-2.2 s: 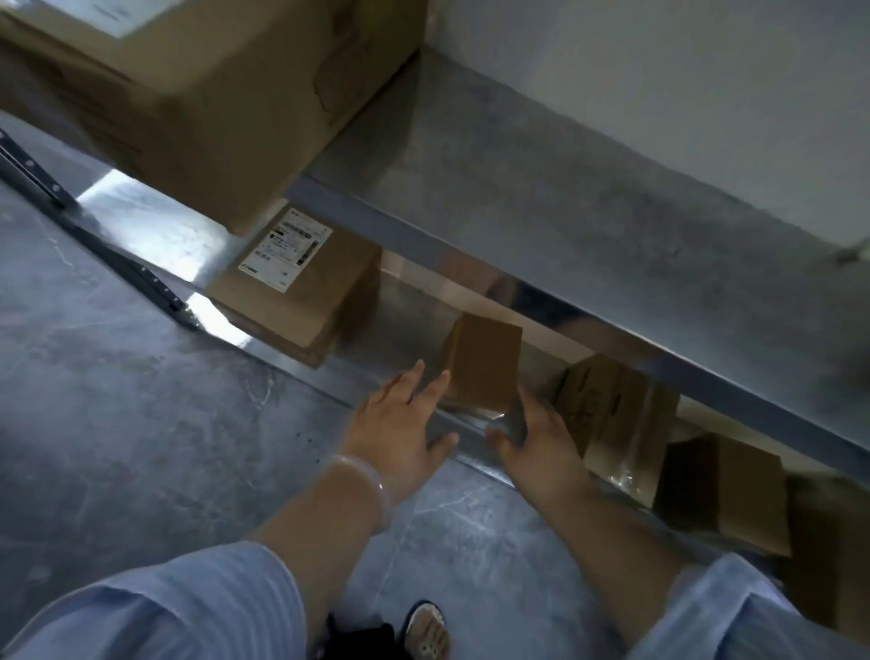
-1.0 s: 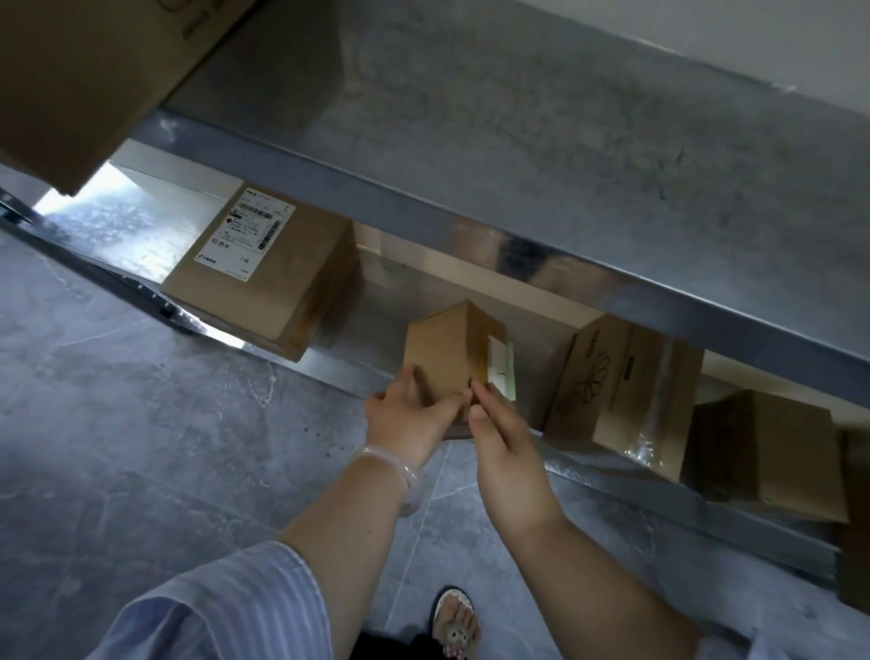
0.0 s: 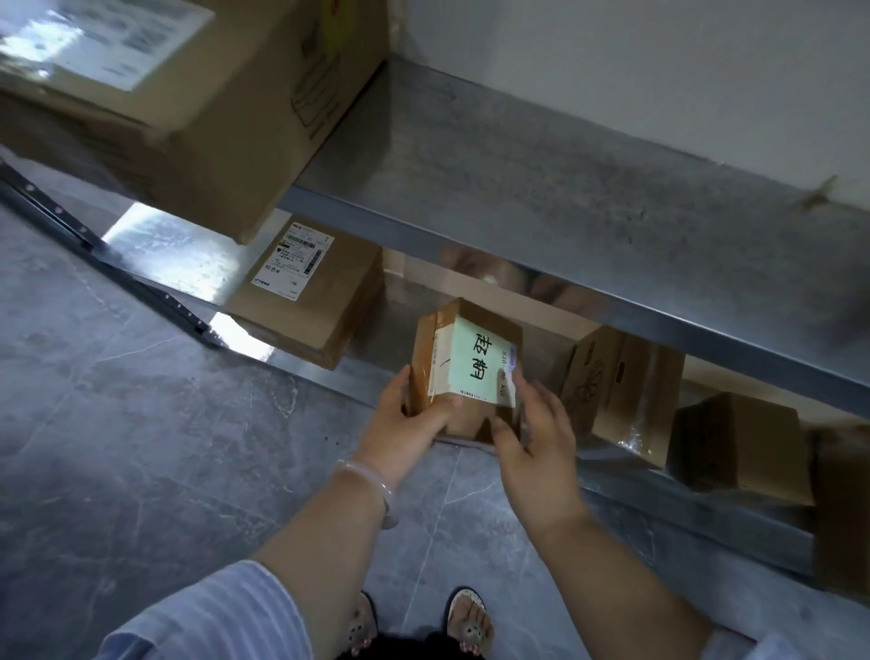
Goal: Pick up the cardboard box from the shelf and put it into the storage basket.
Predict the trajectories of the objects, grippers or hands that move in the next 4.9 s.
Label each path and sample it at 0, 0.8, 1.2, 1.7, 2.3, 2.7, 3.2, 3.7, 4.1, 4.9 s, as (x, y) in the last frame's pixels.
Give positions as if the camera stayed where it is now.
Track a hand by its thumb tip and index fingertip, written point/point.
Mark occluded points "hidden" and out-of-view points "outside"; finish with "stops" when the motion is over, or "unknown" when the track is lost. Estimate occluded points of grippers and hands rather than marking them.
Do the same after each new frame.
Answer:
small cardboard box with orange tape and green note: (466, 372) outside hidden hidden hidden hidden hidden hidden hidden hidden
left hand: (464, 397)/(435, 364) outside unknown
right hand: (497, 417)/(507, 371) outside unknown

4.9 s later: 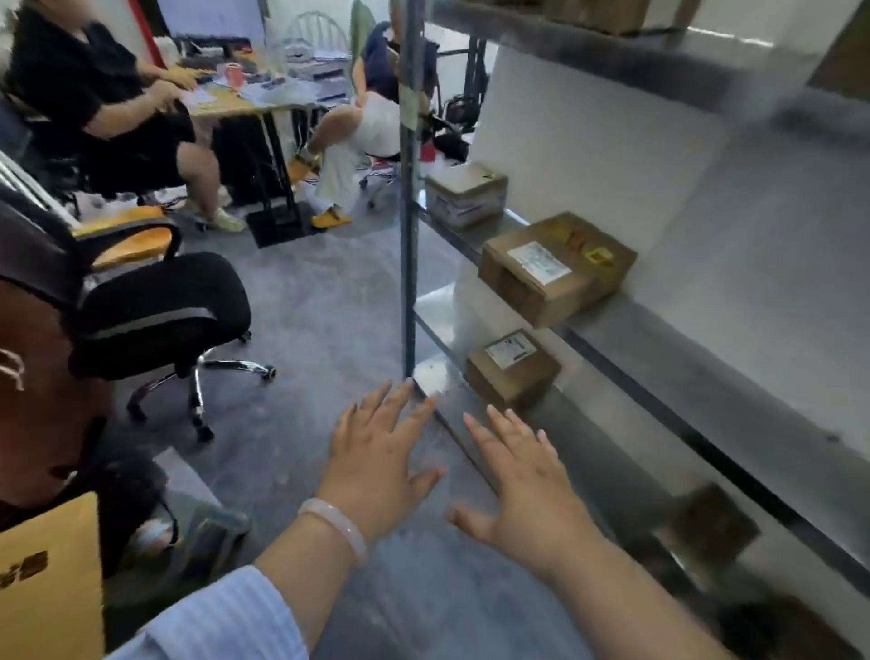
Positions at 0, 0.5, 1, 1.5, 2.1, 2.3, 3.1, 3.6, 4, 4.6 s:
POP MART cardboard box with flower drawing: (707, 528) (707, 528) (707, 528) (707, 528) (707, 528) (707, 528) (707, 528) (708, 543) (695, 545) (696, 561)
left hand: (444, 476)/(432, 410) (729, 618)/(738, 534) outside/(826, 626) outside outside/(804, 647) outside/(795, 643) (778, 652)/(783, 614) (714, 580)/(694, 516) (694, 579)/(671, 515) (671, 570)/(646, 530)
right hand: (446, 501)/(470, 405) outside/(776, 580) outside outside outside outside outside (746, 620)/(778, 602) (719, 613)/(746, 597) (699, 600)/(733, 581)

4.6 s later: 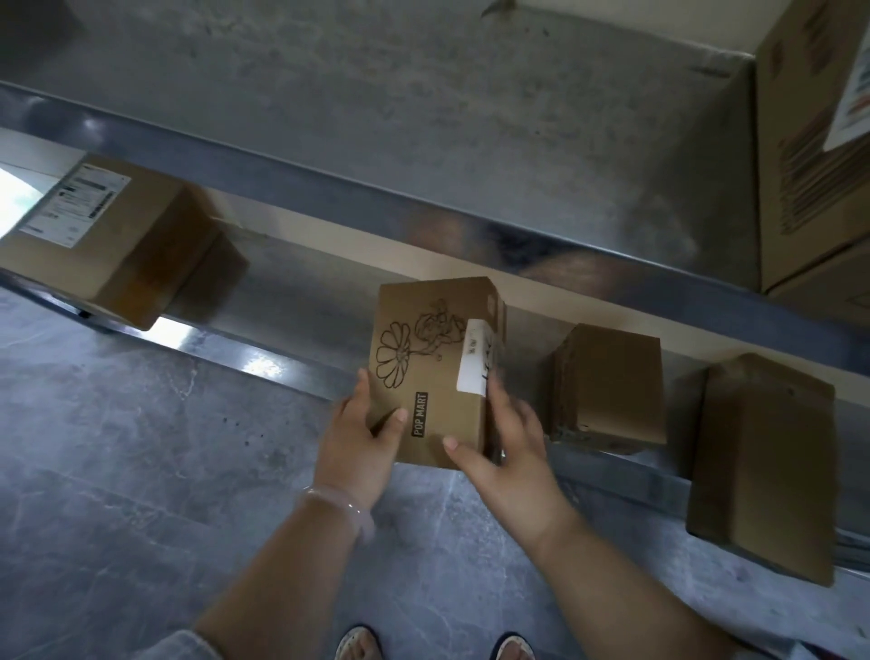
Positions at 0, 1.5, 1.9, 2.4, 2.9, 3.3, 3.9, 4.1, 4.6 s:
POP MART cardboard box with flower drawing: (435, 370) (421, 316) (422, 309) (421, 324) stops
small cardboard box with white label and green note: (609, 388) (609, 388) (609, 388) (609, 383) (602, 388) (576, 388) (583, 401) (582, 402) (606, 433)
left hand: (410, 406)/(371, 364) (408, 367)/(397, 310) (420, 353)/(399, 295) (593, 433)/(594, 373) (615, 409)/(565, 369) (620, 425)/(542, 375) (637, 436)/(545, 380) (630, 434)/(552, 378) (621, 482)/(552, 386)
right hand: (443, 434)/(486, 365) (407, 390)/(432, 325) (438, 384)/(468, 320) (619, 419)/(654, 374) (618, 442)/(623, 412) (623, 462)/(640, 403) (646, 455)/(629, 409) (661, 455)/(634, 409) (678, 524)/(692, 445)

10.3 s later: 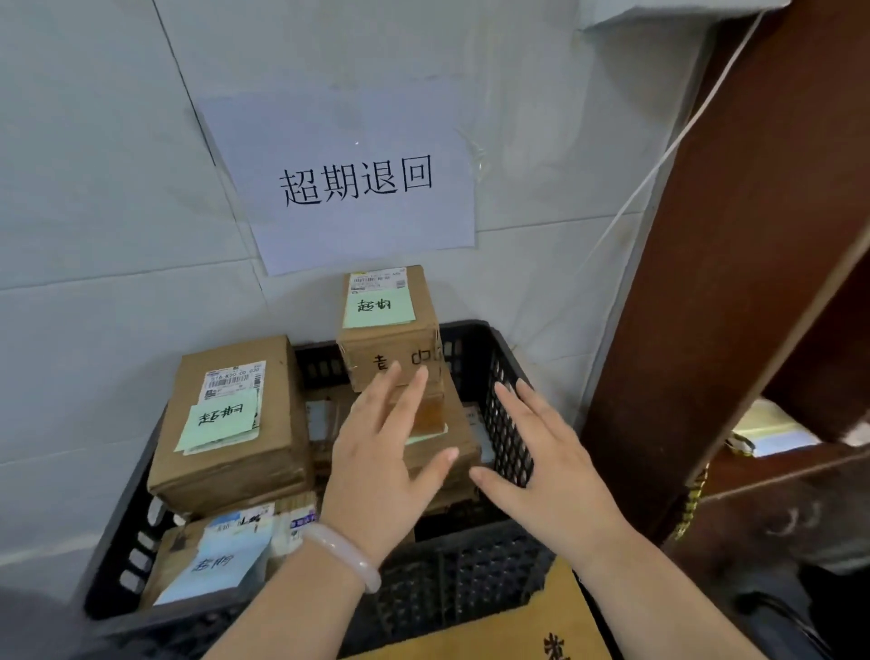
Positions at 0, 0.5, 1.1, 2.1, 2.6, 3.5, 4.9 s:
left hand: (457, 446)/(424, 361) outside unknown
right hand: (469, 466)/(497, 376) outside unknown

